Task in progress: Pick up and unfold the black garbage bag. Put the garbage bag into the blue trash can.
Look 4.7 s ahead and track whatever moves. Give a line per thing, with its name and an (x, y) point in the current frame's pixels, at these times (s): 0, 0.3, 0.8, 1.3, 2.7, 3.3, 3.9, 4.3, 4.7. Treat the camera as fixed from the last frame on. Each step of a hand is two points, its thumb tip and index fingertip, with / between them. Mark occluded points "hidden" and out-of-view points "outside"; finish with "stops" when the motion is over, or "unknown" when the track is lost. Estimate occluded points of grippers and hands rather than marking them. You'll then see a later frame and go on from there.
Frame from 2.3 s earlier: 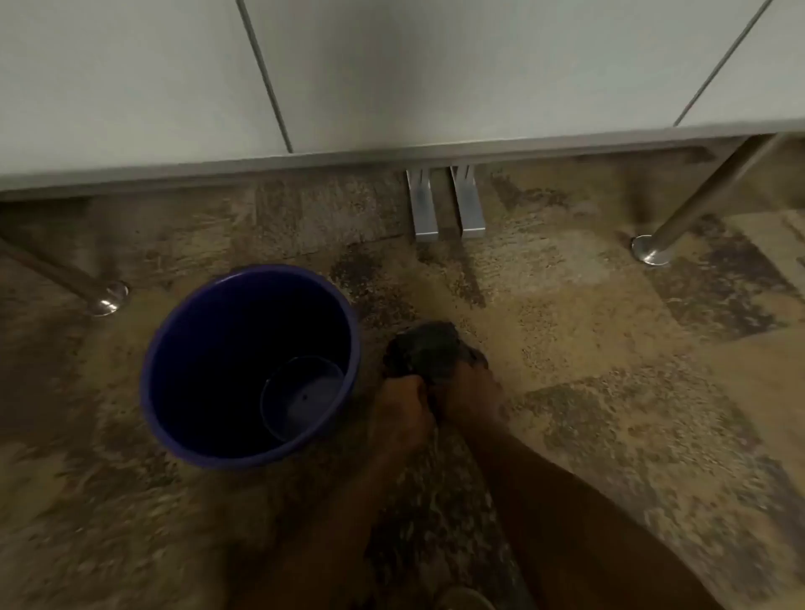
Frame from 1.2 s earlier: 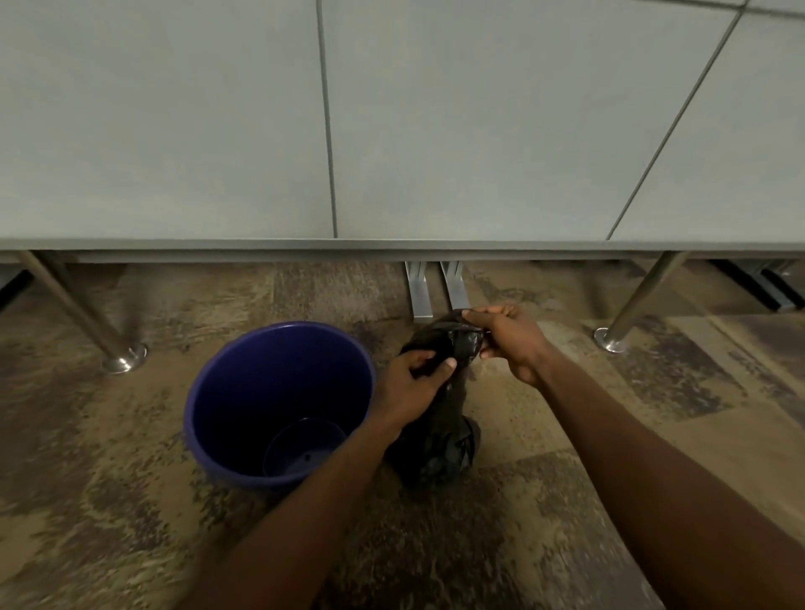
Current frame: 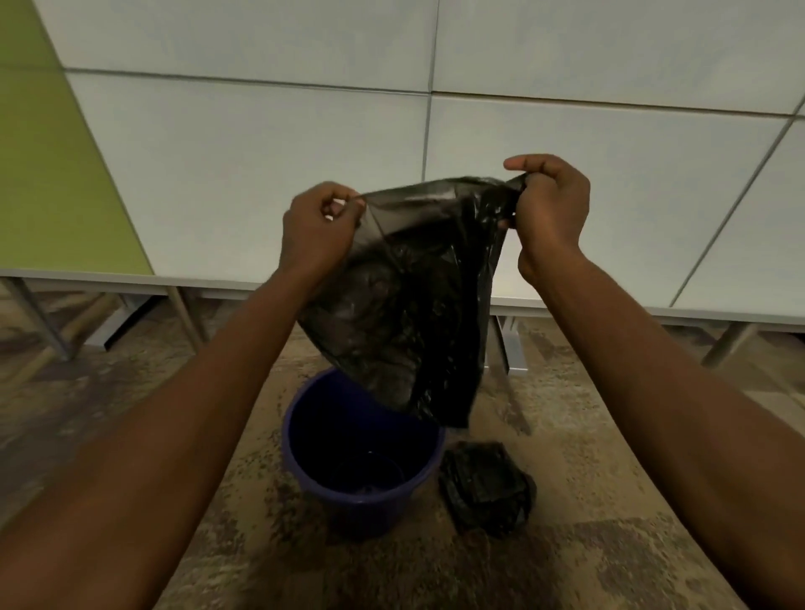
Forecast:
black garbage bag: (415, 292) (389, 307) (380, 433) (381, 456) (376, 446) (377, 428) (370, 418) (365, 415) (359, 406)
left hand: (356, 200)/(358, 203) (351, 245)/(359, 242) (354, 437)/(357, 443) (327, 464)/(328, 458) (313, 410)/(307, 410) (343, 397)/(345, 360) (348, 367)/(338, 361) (344, 396)/(334, 360) (336, 366)/(331, 378)
right hand: (532, 199)/(504, 168) (494, 243)/(482, 229) (439, 397)/(434, 371) (440, 412)/(436, 369) (403, 499)/(427, 470) (420, 409)/(431, 400) (387, 380)/(389, 357) (378, 374)/(386, 360) (376, 381)/(394, 365)

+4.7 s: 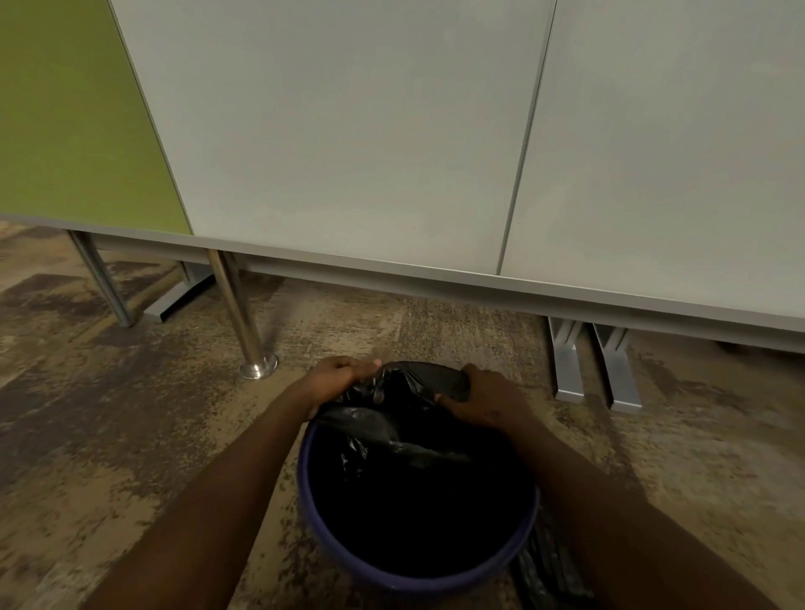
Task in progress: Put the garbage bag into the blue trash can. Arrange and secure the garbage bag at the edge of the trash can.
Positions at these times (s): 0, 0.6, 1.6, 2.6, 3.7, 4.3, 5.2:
black garbage bag: (409, 425) (417, 441) (413, 454) (410, 467) (402, 472) stops
left hand: (384, 366)/(375, 382) (347, 424)/(316, 388) (363, 514)/(369, 505) (371, 596)/(377, 533) (342, 576)/(338, 575) (327, 601)/(340, 585) (284, 463)/(274, 439)
right hand: (435, 394)/(461, 376) (492, 396)/(499, 391) (483, 544)/(470, 550) outside/(483, 597) (385, 607)/(388, 596) outside/(397, 602) (472, 547)/(516, 519)

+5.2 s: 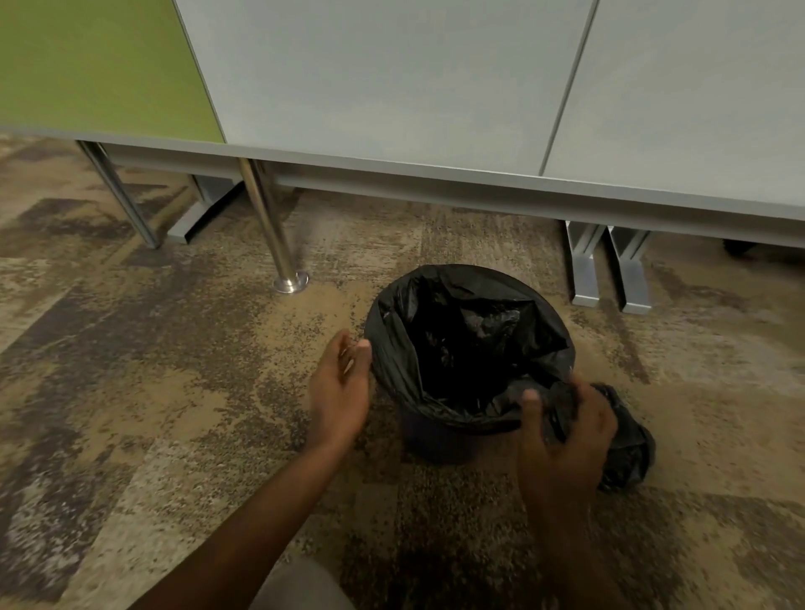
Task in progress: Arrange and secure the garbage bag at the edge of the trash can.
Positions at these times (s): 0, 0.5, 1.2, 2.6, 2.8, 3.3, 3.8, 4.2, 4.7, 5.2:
black garbage bag: (469, 346) (468, 345) (470, 345) (469, 343) (471, 341) (474, 341) (470, 346) (435, 345) (271, 301) (229, 262)
blue plastic trash can: (453, 413) (453, 413) (453, 413) (453, 413) (453, 413) (453, 413) (456, 398) (427, 423) (273, 380) (243, 319)
left hand: (364, 341)/(347, 326) (369, 347)/(356, 341) (377, 305)/(354, 306) (485, 435)/(482, 408) (486, 425)/(486, 383) (506, 434)/(483, 371) (360, 330)/(368, 317) (320, 339)/(328, 329) (137, 306)/(152, 302) (125, 274)/(133, 260)
right hand: (532, 392)/(564, 374) (554, 371)/(579, 374) (554, 280)/(521, 292) (538, 284)/(527, 290) (501, 276)/(513, 246) (494, 281)/(507, 258) (568, 325)/(562, 330) (534, 322)/(518, 335) (371, 263)/(362, 279) (321, 249)/(305, 247)

